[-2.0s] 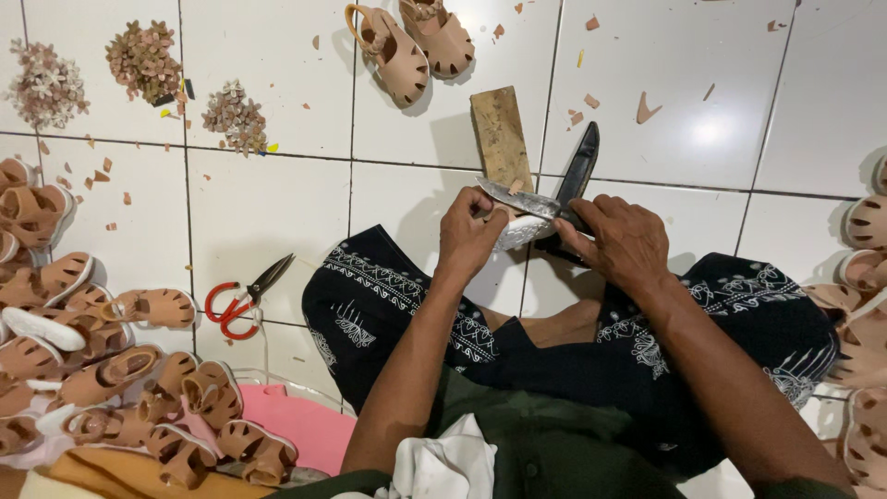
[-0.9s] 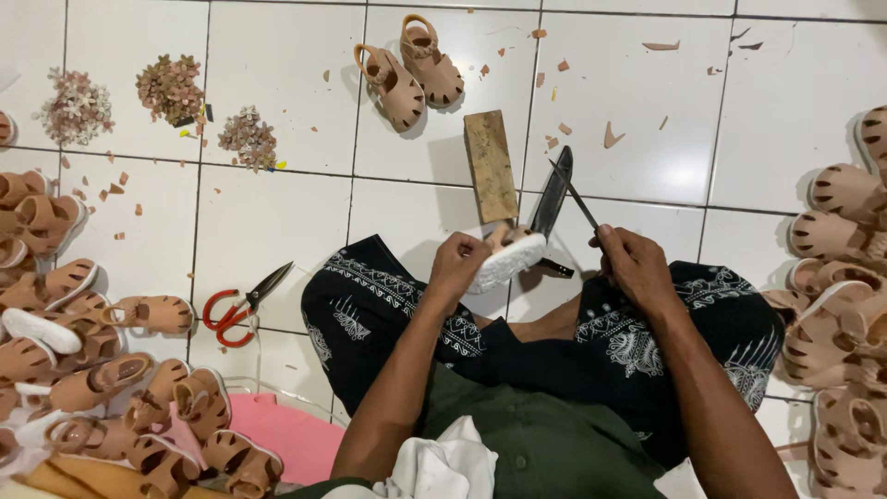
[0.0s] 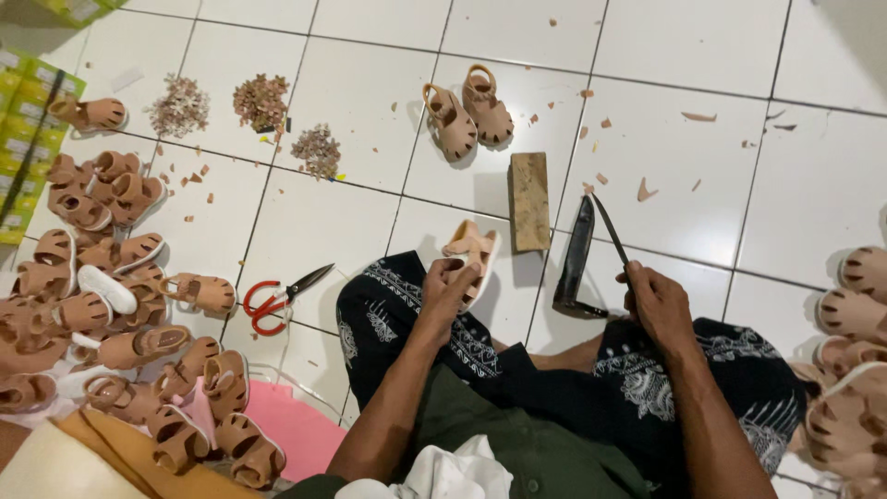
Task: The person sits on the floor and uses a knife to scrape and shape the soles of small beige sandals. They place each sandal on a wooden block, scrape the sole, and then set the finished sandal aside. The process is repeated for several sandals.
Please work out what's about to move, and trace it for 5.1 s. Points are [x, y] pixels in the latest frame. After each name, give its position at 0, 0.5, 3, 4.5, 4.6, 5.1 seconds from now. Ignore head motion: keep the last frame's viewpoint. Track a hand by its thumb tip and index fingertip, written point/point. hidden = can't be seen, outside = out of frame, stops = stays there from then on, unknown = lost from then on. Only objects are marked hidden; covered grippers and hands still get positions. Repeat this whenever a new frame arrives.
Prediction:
knife with black handle: [617, 243] [627, 246] [558, 161] [630, 203] [634, 201] [627, 203]
small beige sandal with white sole: [468, 259] [406, 141] [468, 111] stops
small beige sandal with white sole: hidden hidden [526, 204] [555, 269] [554, 269] [557, 255]
left hand: [478, 268]/[463, 262] [438, 156]/[411, 138] [302, 465]/[71, 235] [550, 314]/[531, 245] [550, 315]/[530, 245] [557, 278]/[545, 272]
right hand: [633, 263]/[620, 286] [642, 267]/[625, 288] [558, 203]/[567, 184] [587, 263]/[609, 257] [582, 264]/[608, 258] [575, 261]/[604, 258]

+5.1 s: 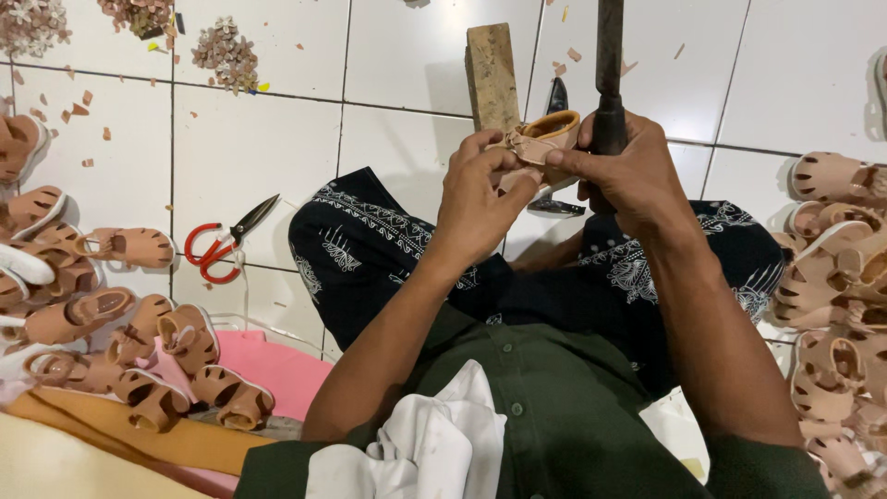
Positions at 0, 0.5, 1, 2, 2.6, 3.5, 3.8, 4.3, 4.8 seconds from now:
knife with black handle: [608, 80] [598, 82] [549, 144] [540, 153] [533, 165] [537, 171] [533, 169] stops
small beige sandal with white sole: [532, 152] [530, 146] [516, 188] [502, 168] [495, 171] stops
left hand: [533, 179]/[519, 175] [529, 172]/[513, 173] [508, 169]/[504, 176] [496, 142]/[474, 144] [489, 150]/[469, 146] [491, 159]/[475, 157] stops
right hand: [552, 157]/[584, 150] [544, 156]/[577, 149] [530, 182]/[544, 153] [561, 169]/[568, 177] [555, 178]/[563, 186] [559, 192]/[577, 183] [556, 192]/[576, 183] [559, 188]/[577, 175] [553, 182]/[570, 168]

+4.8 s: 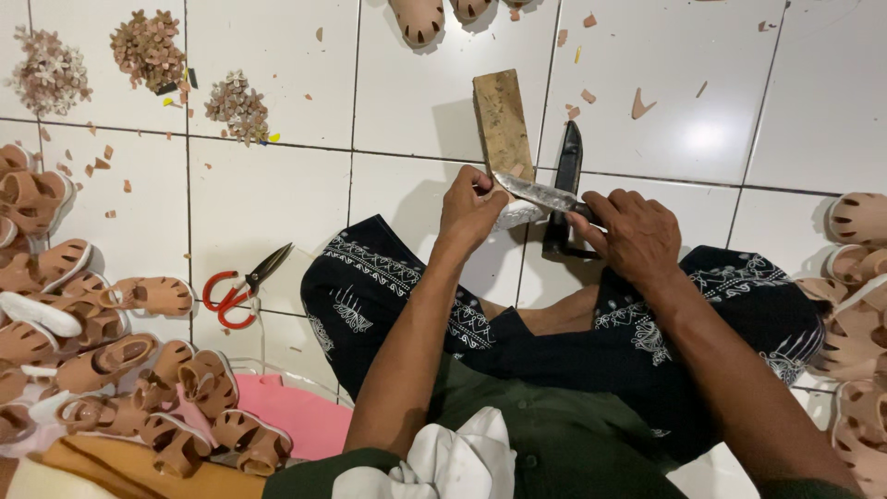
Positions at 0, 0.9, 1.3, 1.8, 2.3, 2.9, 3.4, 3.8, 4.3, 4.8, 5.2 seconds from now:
knife with black handle: [546, 197] [551, 203] [552, 203] [555, 205] [540, 197] [531, 178] [552, 197] [547, 195] [576, 159] [552, 193] [542, 189]
right hand: [570, 218]/[588, 202] [572, 225]/[592, 210] [576, 224]/[595, 209] [578, 228]/[596, 212] [564, 220]/[582, 206] [551, 204]/[570, 187] [576, 223]/[594, 206] [569, 217]/[588, 203] [599, 192]/[614, 191] [576, 214]/[594, 208] [566, 208]/[584, 204]

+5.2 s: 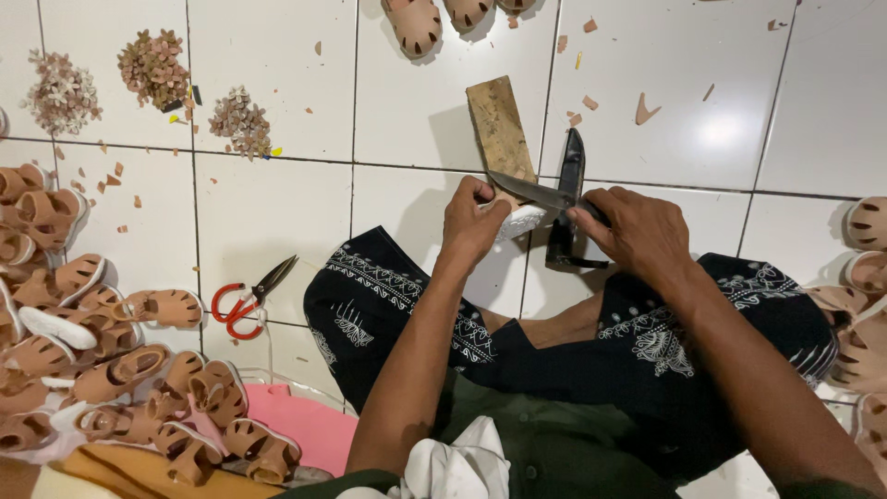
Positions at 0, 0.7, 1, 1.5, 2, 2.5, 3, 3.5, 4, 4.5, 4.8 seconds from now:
knife with black handle: [546, 195] [580, 196] [573, 175] [608, 173] [594, 175] [684, 164] [790, 270] [813, 371] [867, 325] [760, 191] [635, 174]
small beige sandal with white sole: [517, 216] [523, 208] [520, 211] [520, 247] [514, 253] [424, 11] [440, 35] stops
small beige sandal with white sole: hidden outside outside outside outside outside outside [840, 317] [870, 300] [696, 228] [573, 236]
wooden block: [500, 132] [500, 132] [500, 132] [500, 132] [500, 132] [500, 132] [500, 132] [500, 132] [500, 132] [494, 133] [501, 154]
left hand: [504, 204]/[489, 198] [504, 198]/[488, 195] [502, 200]/[482, 197] [514, 263]/[501, 229] [522, 276]/[494, 222] [484, 61]/[414, 33] [469, 210]/[429, 151] [614, 261]/[629, 201] [652, 291]/[657, 240] [524, 167]/[456, 125] [524, 191]/[469, 144]
right hand: [571, 215]/[589, 209] [606, 206]/[616, 214] [573, 205]/[572, 215] [557, 238]/[580, 235] [553, 226]/[563, 224] [640, 212]/[643, 217] [763, 269]/[784, 277] [791, 351]/[834, 363] [843, 310]/[866, 311] [691, 235]/[707, 241] [582, 229]/[597, 231]

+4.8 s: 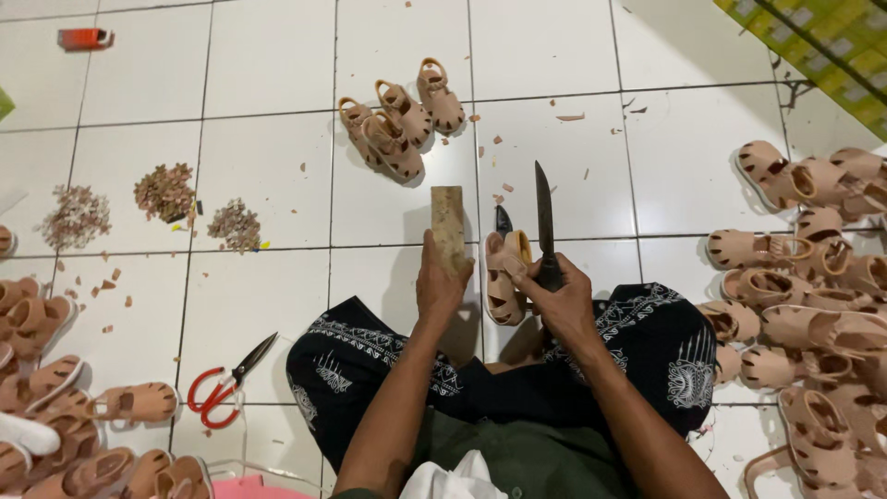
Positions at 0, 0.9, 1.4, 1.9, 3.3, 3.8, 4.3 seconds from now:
knife with black handle: [546, 229] [487, 238] [552, 217] [544, 212] [535, 228] [531, 220] [536, 203]
small beige sandal with white sole: [507, 276] [463, 285] [458, 301] [481, 307] [483, 311] [485, 308] [481, 266]
left hand: [472, 261]/[423, 229] [481, 292]/[442, 267] [454, 284]/[440, 268] [463, 272]/[473, 266] [478, 278]/[474, 269] [480, 272]/[484, 269] [491, 288]/[475, 274]
right hand: [517, 276]/[530, 276] [487, 278]/[492, 274] [528, 270]/[528, 274] [519, 278]/[524, 274] [512, 293]/[523, 277] [503, 289]/[521, 283] [498, 263]/[517, 262]

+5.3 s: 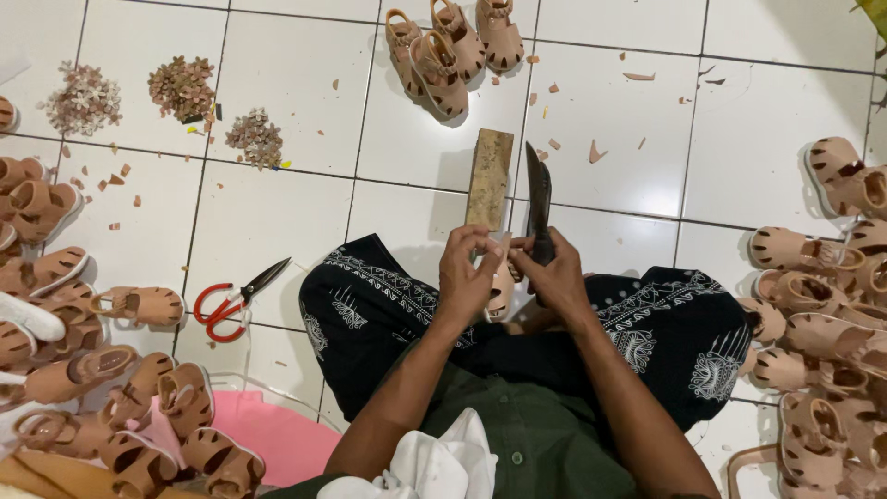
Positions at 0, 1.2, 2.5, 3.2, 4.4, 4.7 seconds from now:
knife with black handle: [538, 205] [524, 163] [522, 156] [519, 226] [526, 232] [526, 231]
small beige sandal with white sole: [499, 274] [431, 251] [482, 235] stops
left hand: [499, 250]/[494, 250] [422, 239]/[422, 247] [487, 210]/[480, 215] [486, 209]/[466, 192] [486, 216]/[465, 188] [489, 217]/[470, 190]
right hand: [512, 250]/[519, 245] [475, 192]/[507, 196] [498, 194]/[515, 196] [544, 245]/[542, 257] [547, 253]/[557, 245] [545, 251]/[558, 240]

